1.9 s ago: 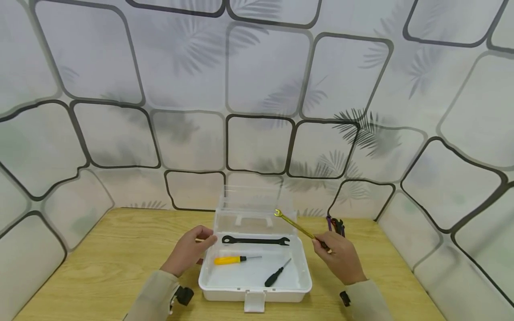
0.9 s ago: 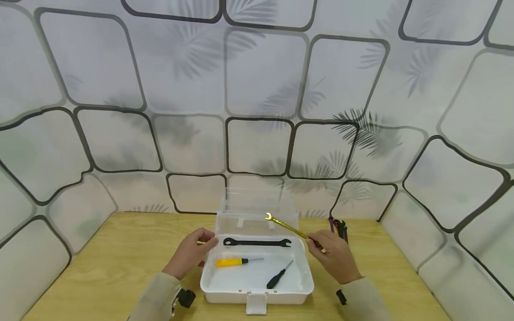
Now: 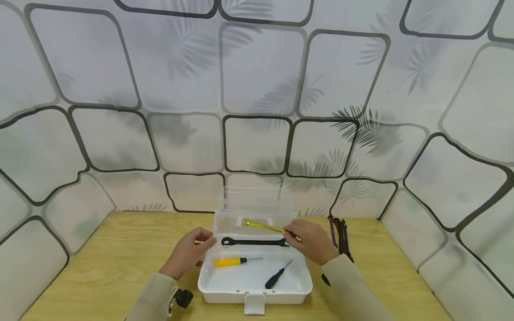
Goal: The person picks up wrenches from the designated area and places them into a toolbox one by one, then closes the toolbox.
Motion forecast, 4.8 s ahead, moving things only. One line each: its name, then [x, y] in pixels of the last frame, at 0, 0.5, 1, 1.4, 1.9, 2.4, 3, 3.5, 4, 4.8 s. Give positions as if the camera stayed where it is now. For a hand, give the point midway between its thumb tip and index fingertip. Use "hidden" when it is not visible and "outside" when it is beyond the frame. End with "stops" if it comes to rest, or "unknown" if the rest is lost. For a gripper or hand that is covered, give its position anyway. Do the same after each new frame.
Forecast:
gold wrench: [271, 228] [259, 232] [256, 235] stops
right hand: [283, 234] [272, 235] [268, 236] [269, 239] [269, 238] [278, 229] [335, 214] [338, 223] [339, 242] [330, 251]

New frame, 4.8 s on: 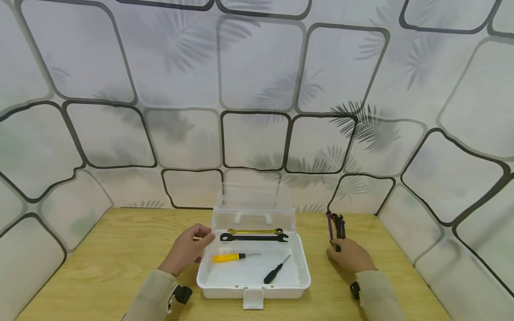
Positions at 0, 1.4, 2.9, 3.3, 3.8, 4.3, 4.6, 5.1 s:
right hand: [328, 246] [330, 255] [337, 254] [336, 252] [336, 250] [332, 245] [332, 241] [332, 233]

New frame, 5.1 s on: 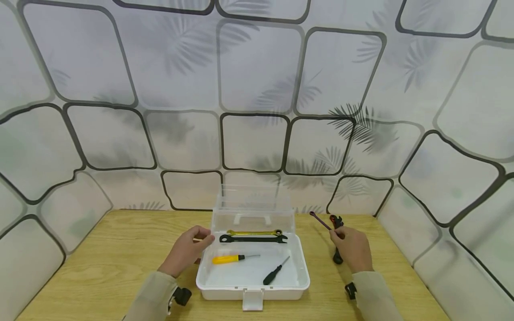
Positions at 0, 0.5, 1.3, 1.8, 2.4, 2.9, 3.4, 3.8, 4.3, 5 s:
purple wrench: [326, 226] [325, 220] [321, 216] [320, 215] [318, 215] [314, 216] [310, 217] [306, 220] [296, 222] [262, 231]
right hand: [330, 234] [330, 230] [327, 225] [326, 225] [324, 226] [320, 227] [317, 227] [314, 229] [304, 231] [272, 234]

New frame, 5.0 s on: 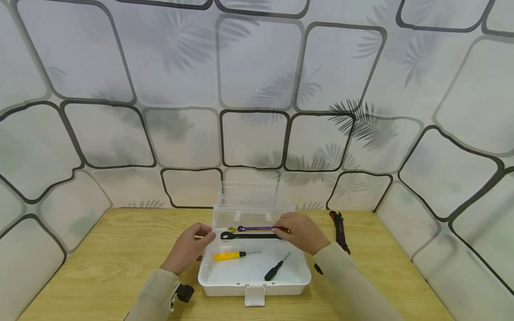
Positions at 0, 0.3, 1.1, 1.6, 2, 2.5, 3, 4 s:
right hand: [273, 231] [271, 230] [277, 227] [316, 212] [326, 216] [332, 229] [336, 248] [336, 253]

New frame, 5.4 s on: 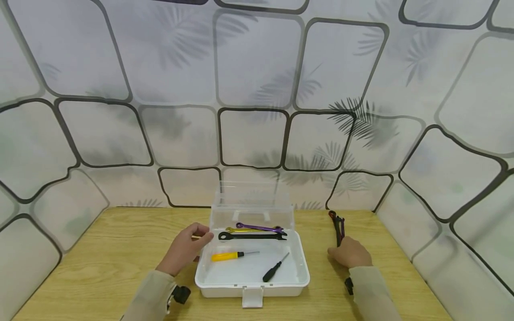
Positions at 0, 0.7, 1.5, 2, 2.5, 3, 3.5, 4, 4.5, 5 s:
black wrench: [338, 233] [340, 231] [336, 229] [333, 228] [331, 225] [328, 219] [320, 216] [318, 214] [315, 212] [310, 214]
right hand: [335, 253] [339, 246] [339, 244] [338, 243] [337, 238] [333, 234] [327, 232] [325, 230] [323, 229] [319, 229]

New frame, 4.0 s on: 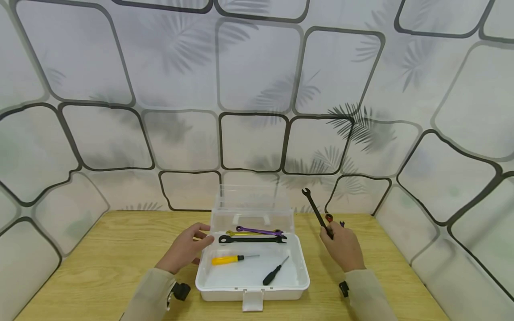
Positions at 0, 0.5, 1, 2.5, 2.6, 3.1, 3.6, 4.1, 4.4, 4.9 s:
black wrench: [318, 214] [316, 212] [311, 212] [291, 223] [290, 224] [281, 227] [265, 230] [259, 231] stops
right hand: [324, 233] [322, 231] [319, 232] [304, 238] [303, 239] [295, 238] [280, 235] [274, 236] stops

